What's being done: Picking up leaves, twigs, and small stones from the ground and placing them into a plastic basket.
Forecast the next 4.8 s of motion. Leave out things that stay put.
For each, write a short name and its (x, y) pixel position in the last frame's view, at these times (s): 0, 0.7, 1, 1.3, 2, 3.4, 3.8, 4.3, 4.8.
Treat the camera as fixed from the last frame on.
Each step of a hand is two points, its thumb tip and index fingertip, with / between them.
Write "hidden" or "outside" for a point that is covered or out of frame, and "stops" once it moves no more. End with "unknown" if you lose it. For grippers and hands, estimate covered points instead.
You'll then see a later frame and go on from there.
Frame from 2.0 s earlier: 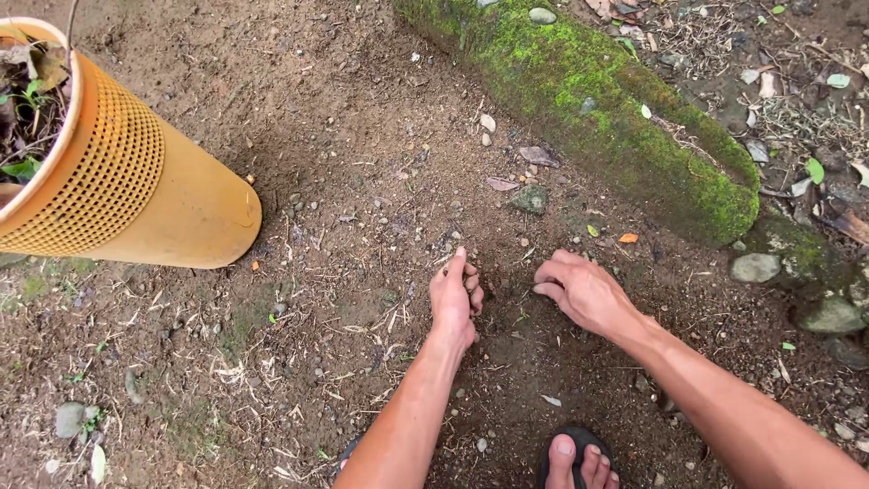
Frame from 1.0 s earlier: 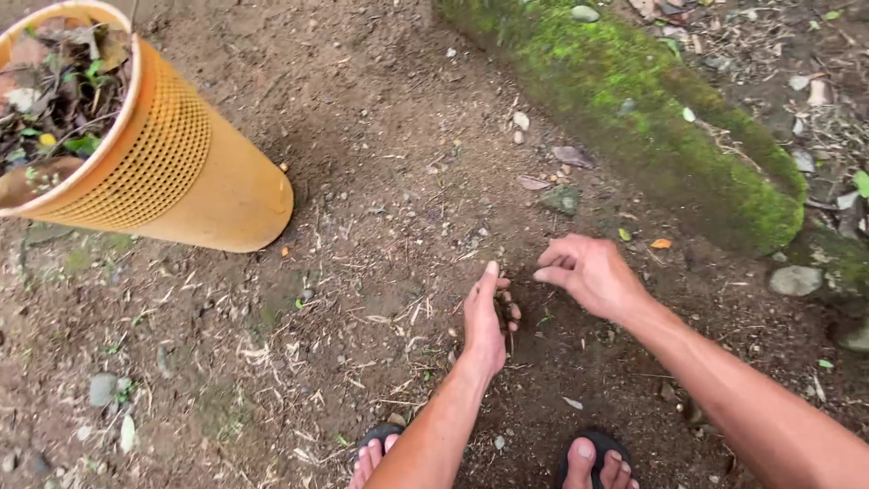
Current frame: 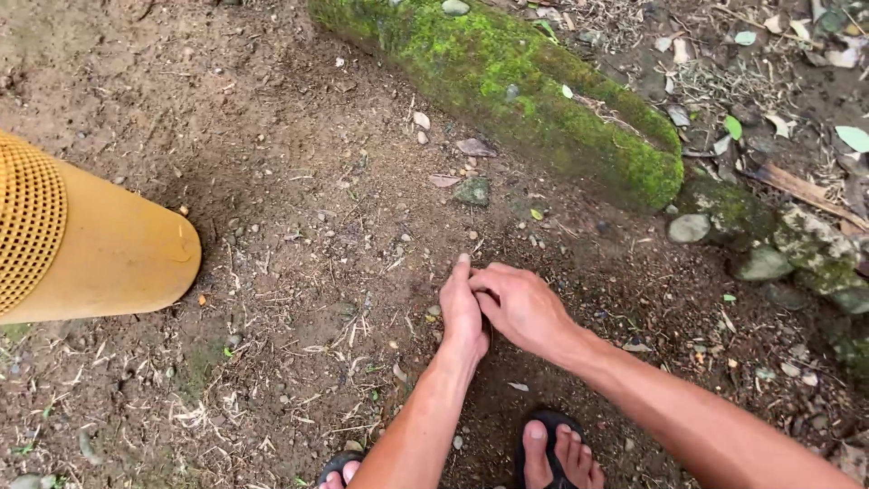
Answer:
bunch of dry leaves and twigs: (443, 289) (436, 287) (405, 278) (400, 284) (389, 251) (335, 140) (327, 132) (309, 125) (290, 117)
purplish-brown dry leaf: (475, 147) (475, 147) (475, 147) (437, 145) hidden hidden hidden hidden hidden
left hand: (460, 257)/(477, 274) (422, 253)/(432, 278) (393, 250)/(404, 273) (387, 256)/(399, 276) (353, 226)/(380, 235) (304, 118)/(316, 124) (306, 118)/(323, 119) (335, 118)/(349, 128) (273, 90)/(295, 110)
right hand: (477, 296)/(471, 287) (495, 218)/(500, 214) (472, 165)/(476, 164) (463, 163)/(470, 158) (402, 222)/(408, 213) (441, 103)/(444, 102) (397, 118)/(374, 112) (363, 126)/(357, 128) (376, 50)/(381, 48)

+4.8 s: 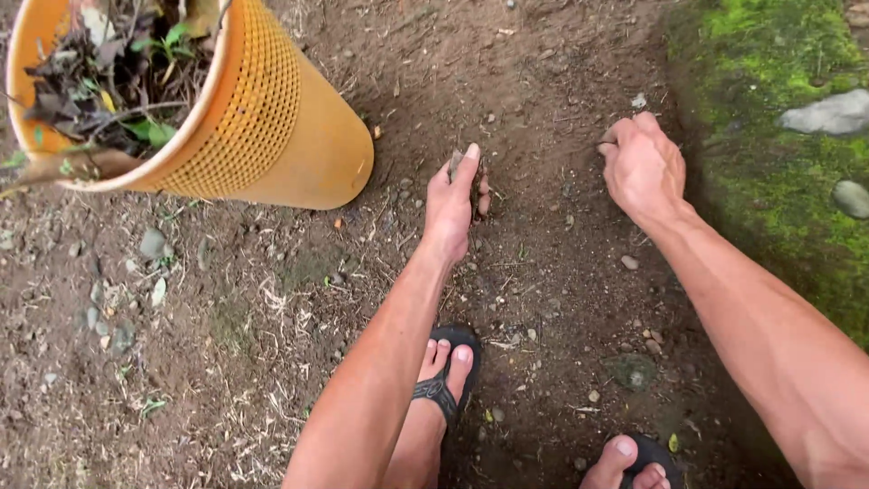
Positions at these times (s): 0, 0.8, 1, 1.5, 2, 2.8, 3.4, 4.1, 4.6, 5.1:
bunch of dry leaves and twigs: (471, 179) (693, 154) (747, 160) (753, 175) (809, 205) (836, 231) (853, 224) (829, 236) (838, 236) (823, 227)
clump of dry grass: outside outside outside outside outside outside outside (866, 258) hidden hidden
left hand: (473, 148)/(480, 172) (723, 133)/(713, 158) (793, 148)/(780, 171) (791, 169)/(783, 187) (850, 206)/(839, 222) outside/(861, 246) outside (867, 227)/(849, 231) outside/(865, 226) (862, 217)/(834, 222)
right hand: (606, 146)/(613, 145) (773, 171)/(769, 153) (856, 203)/(856, 198) (846, 272)/(851, 268) outside outside outside outside outside (865, 222)/outside

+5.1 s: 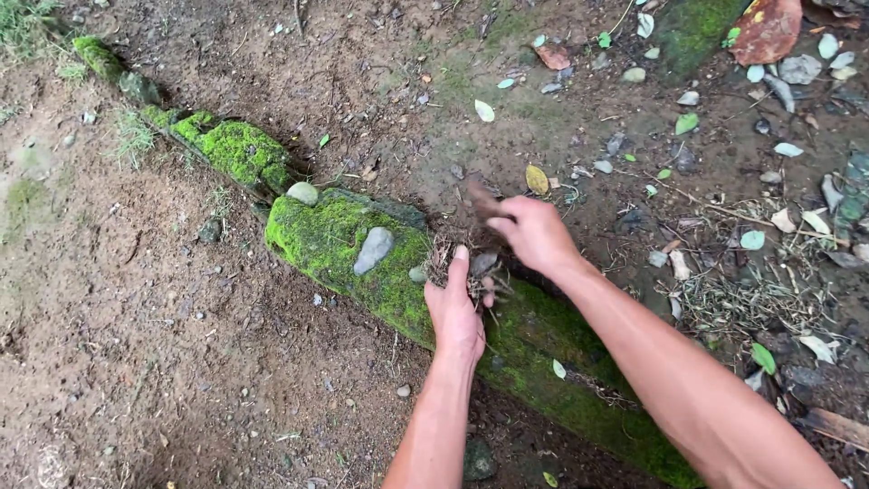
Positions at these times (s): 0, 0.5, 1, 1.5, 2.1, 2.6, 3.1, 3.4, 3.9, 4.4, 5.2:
bunch of dry leaves and twigs: (456, 268) (448, 258) (441, 261) (433, 266) (437, 266) (501, 249) (571, 257) (593, 262) (615, 266) (612, 269) (623, 270)
large reddish-brown dry leaf: (481, 198) (465, 233) (456, 240) (445, 237) (452, 239) (532, 225) (635, 238) (668, 248) (677, 244) (687, 240) (698, 241)
yellow oval leaf: (536, 179) (536, 179) (536, 179) hidden hidden (535, 259) hidden hidden hidden hidden hidden
long thin twig: (713, 206) (713, 206) (713, 206) (713, 206) (713, 206) (713, 206) (713, 206) (713, 206) (713, 206) (713, 206) (682, 278)
left hand: (461, 251)/(463, 254) (469, 249)/(455, 244) (463, 256)/(446, 255) (458, 262)/(451, 254) (465, 264)/(459, 258) (514, 255)/(515, 253) (597, 252)/(556, 252) (620, 266)/(606, 258) (647, 264)/(598, 259) (640, 276)/(624, 265) (649, 278)/(633, 266)
right hand: (492, 226)/(494, 217) (518, 235)/(507, 219) (533, 233)/(530, 233) (508, 225)/(509, 221) (488, 218)/(479, 210) (521, 242)/(523, 237) (687, 322)/(688, 263) (704, 336)/(698, 310) (668, 268)/(667, 256) (711, 278)/(749, 217) (687, 310)/(699, 277)

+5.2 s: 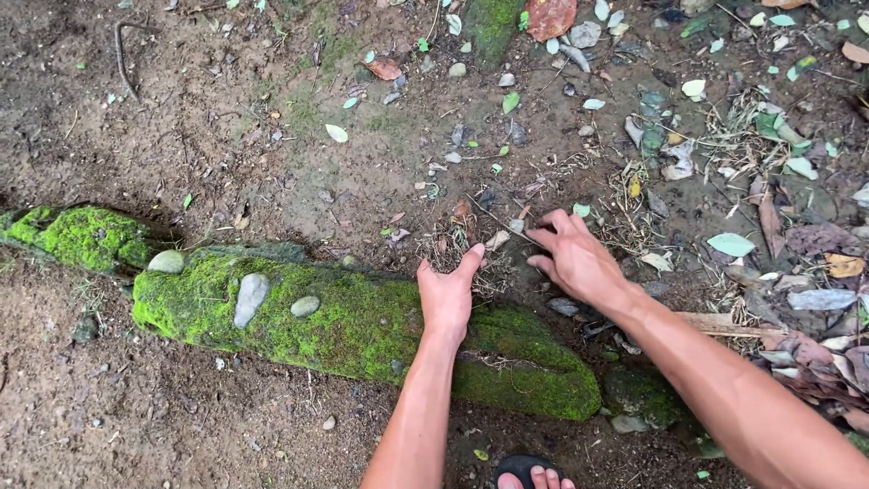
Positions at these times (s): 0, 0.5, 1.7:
long thin twig: (523, 235) (558, 280) (463, 257)
left hand: (479, 250)/(469, 242) (489, 249)/(464, 246) (475, 242)/(450, 239)
right hand: (530, 264)/(533, 231) (552, 282)/(550, 274) (582, 248)/(579, 245)

